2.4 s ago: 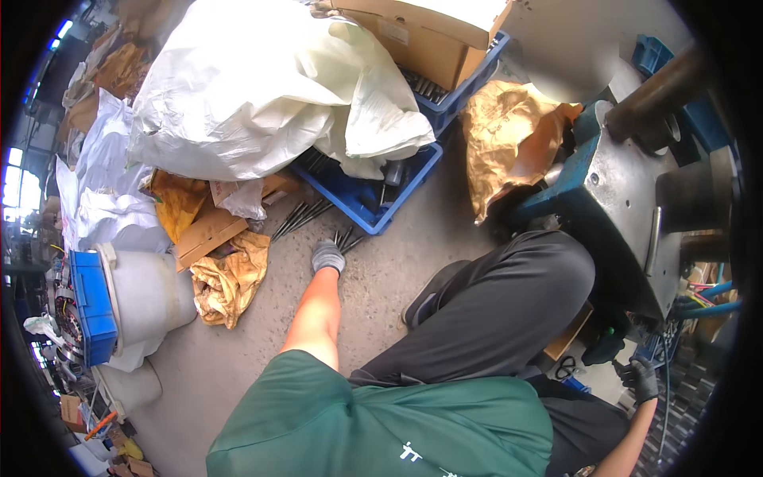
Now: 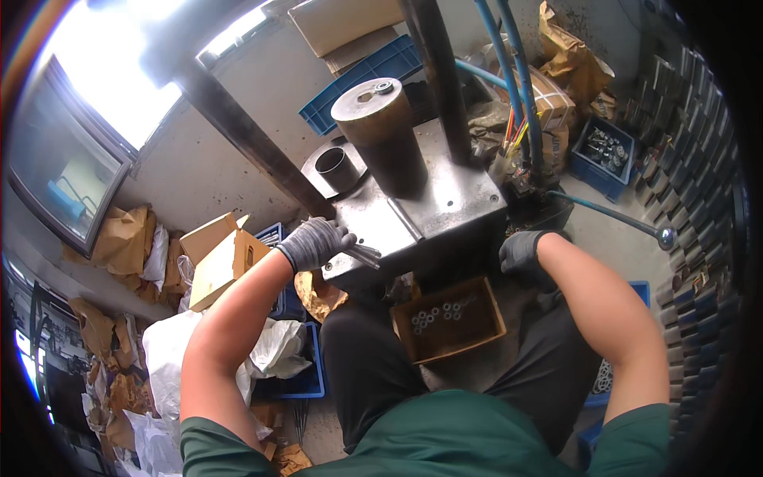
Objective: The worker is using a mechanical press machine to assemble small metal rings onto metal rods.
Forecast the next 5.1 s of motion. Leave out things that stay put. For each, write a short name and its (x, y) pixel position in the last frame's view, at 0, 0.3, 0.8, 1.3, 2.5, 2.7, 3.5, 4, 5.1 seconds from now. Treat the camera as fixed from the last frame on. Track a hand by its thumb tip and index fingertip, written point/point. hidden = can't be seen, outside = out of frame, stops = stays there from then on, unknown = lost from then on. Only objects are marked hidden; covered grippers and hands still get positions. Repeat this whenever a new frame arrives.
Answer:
bunch of thin metal rods: (361, 254) (379, 222) (379, 206) stops
left hand: (333, 245)/(342, 239) (358, 204)/(369, 196) (373, 228)/(372, 208) (369, 212)/(361, 200) (383, 210)/(376, 205) stops
right hand: (504, 269)/(508, 269) (502, 264)/(509, 264) (510, 270)/(512, 268) (506, 305)/(503, 296) (457, 324)/(457, 313) (457, 328)/(461, 318) (448, 322)/(449, 315) (451, 326)/(452, 318) (451, 182)/(443, 167)

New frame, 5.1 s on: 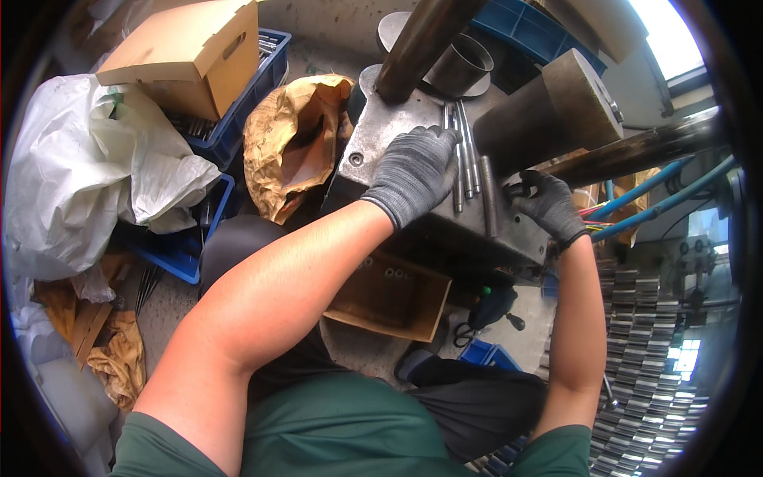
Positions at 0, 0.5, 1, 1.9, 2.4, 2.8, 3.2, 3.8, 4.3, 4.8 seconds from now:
right hand: (521, 199)/(522, 176) (407, 308)/(407, 296) (379, 287)/(381, 271) (371, 271)/(378, 257) (363, 275)/(362, 264) (364, 275)/(362, 264) (364, 279)/(364, 271) (359, 271)/(359, 264) (373, 302)/(374, 295) (496, 270)/(496, 256)

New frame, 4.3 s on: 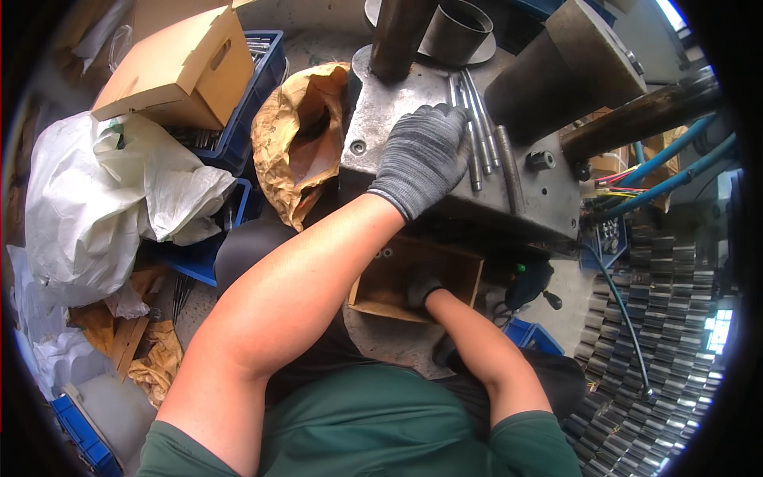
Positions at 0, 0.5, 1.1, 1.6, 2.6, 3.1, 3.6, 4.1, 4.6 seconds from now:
thin metal rod: hidden (478, 135) (478, 135) (478, 135) (458, 112) (568, 204) (580, 241) (580, 254) (598, 256)
stack of small metal rings: hidden (535, 247) (551, 178) (547, 170) (550, 176) stops
small metal ring: hidden hidden hidden hidden (601, 174) (592, 198) (573, 216) (571, 223) (569, 224)
left hand: (468, 137)/(463, 118) (461, 132)/(457, 114) (453, 132)/(451, 112) (450, 132)/(448, 113) (425, 124)/(418, 92) (507, 218)/(514, 212) (519, 254)/(525, 244) (524, 260)/(529, 246) (529, 263)/(531, 250)
right hand: (407, 289)/(408, 281) (527, 251)/(526, 235) (539, 177)/(544, 164) (534, 172)/(537, 155) (604, 177)/(600, 162) (599, 211)/(596, 185) (603, 221)/(598, 198) (593, 220)/(568, 206) (583, 220)/(562, 201)

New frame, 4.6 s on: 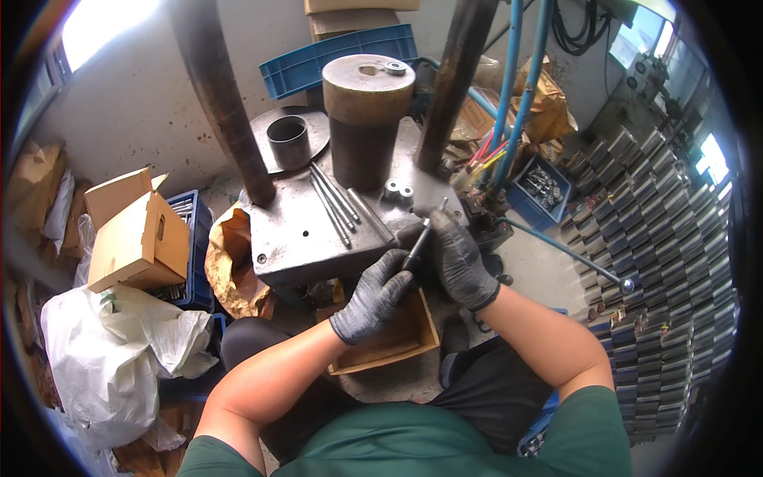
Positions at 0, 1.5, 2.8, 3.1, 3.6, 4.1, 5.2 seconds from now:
thin metal rod: (423, 236) (533, 373) hidden hidden hidden hidden hidden
thin metal rod: (330, 212) (330, 212) (330, 212) (337, 212) (333, 215) (327, 207) (427, 278)
small metal ring: (428, 223) (529, 371) hidden hidden hidden hidden hidden
left hand: (412, 272)/(416, 260) (295, 208)/(289, 196) (305, 210)/(298, 200) (325, 208)/(317, 198) (331, 209)/(321, 197) (341, 206)/(330, 193) (451, 308)/(451, 299)
right hand: (434, 212)/(414, 211) (542, 369)/(535, 369) (504, 366)/(505, 357) (511, 324)/(513, 321) (505, 311)/(506, 308) (525, 313)/(526, 312) (493, 269)/(468, 256)

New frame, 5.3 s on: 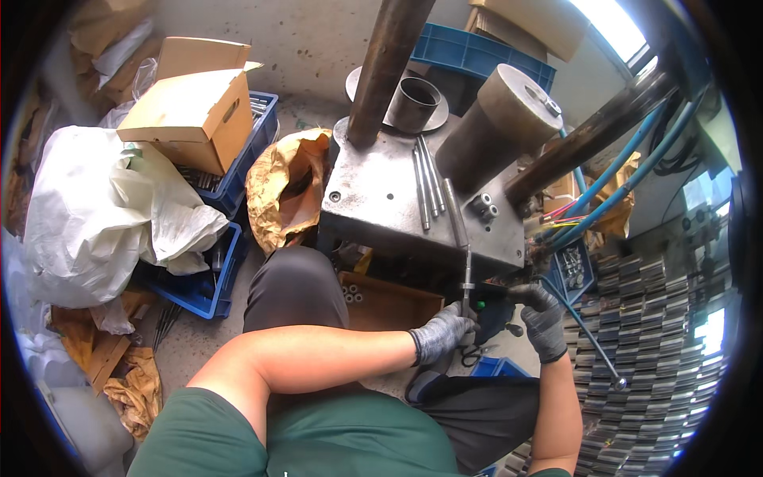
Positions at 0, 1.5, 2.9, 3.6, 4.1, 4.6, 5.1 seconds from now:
thin metal rod: (467, 287) (491, 46) (521, 59) (526, 61) (526, 64) (533, 66) (531, 69)
dark metal tube: (454, 212) outside (537, 13) (547, 16) (545, 20) (552, 23) (553, 22)
blue press lever with ball knob: (585, 327) (585, 327) (561, 325) (553, 334) (554, 333) (603, 288) (560, 334)
left hand: (471, 325)/(474, 317) (512, 56)/(514, 50) (531, 65)/(522, 59) (538, 66)/(527, 61) (536, 67)/(528, 58) (549, 68)/(531, 54) (548, 49)/(543, 54)
right hand: (523, 313)/(512, 293) (459, 305)/(450, 295) (552, 390)/(553, 382) (540, 395)/(546, 392) (544, 394)/(549, 391) (669, 268)/(673, 262) (555, 395)/(557, 386)

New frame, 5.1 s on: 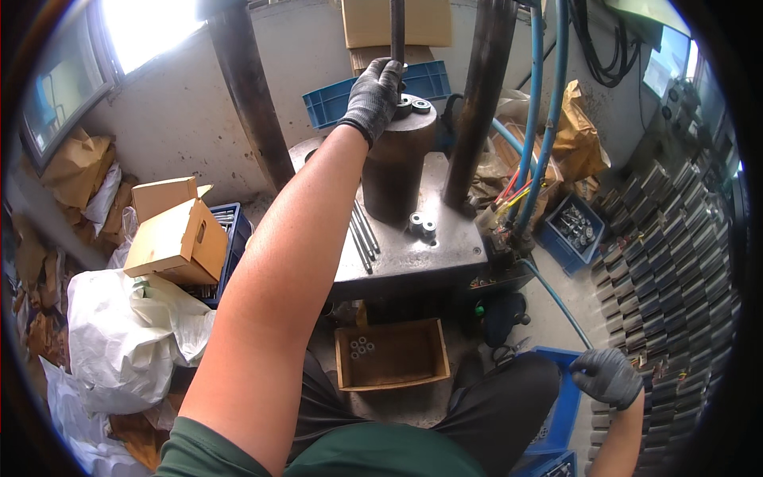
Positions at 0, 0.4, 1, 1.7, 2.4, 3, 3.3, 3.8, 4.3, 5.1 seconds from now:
thin metal rod: (397, 87) (392, 89) (396, 91) (394, 92) (395, 88) (398, 88) (394, 90) (391, 98) (450, 373) hidden
dark metal tube: (397, 29) (393, 31) (395, 33) (393, 36) (394, 33) (396, 34) (393, 33) (391, 36) (388, 47) (388, 47)
blue press lever with ball knob: (563, 308) (563, 298) (563, 300) (562, 304) (564, 300) (584, 272) (574, 227) (576, 224) (576, 267) (576, 288)
left hand: (396, 61)/(400, 66) (392, 64)/(397, 68) (394, 69)/(399, 74) (393, 73)/(398, 78) (391, 71)/(397, 76) (389, 70)/(398, 71) (373, 76)/(381, 71) (394, 116)/(397, 98) (449, 382)/(449, 368) (433, 368)/(437, 363)
right hand: (577, 372)/(577, 362) (583, 356)/(581, 343) (581, 363)/(578, 353) (581, 363)/(575, 352) (584, 359)/(578, 345) (627, 247)/(627, 236) (612, 139)/(611, 135) (612, 145)/(614, 147) (627, 247)/(623, 234) (431, 233)/(432, 217)

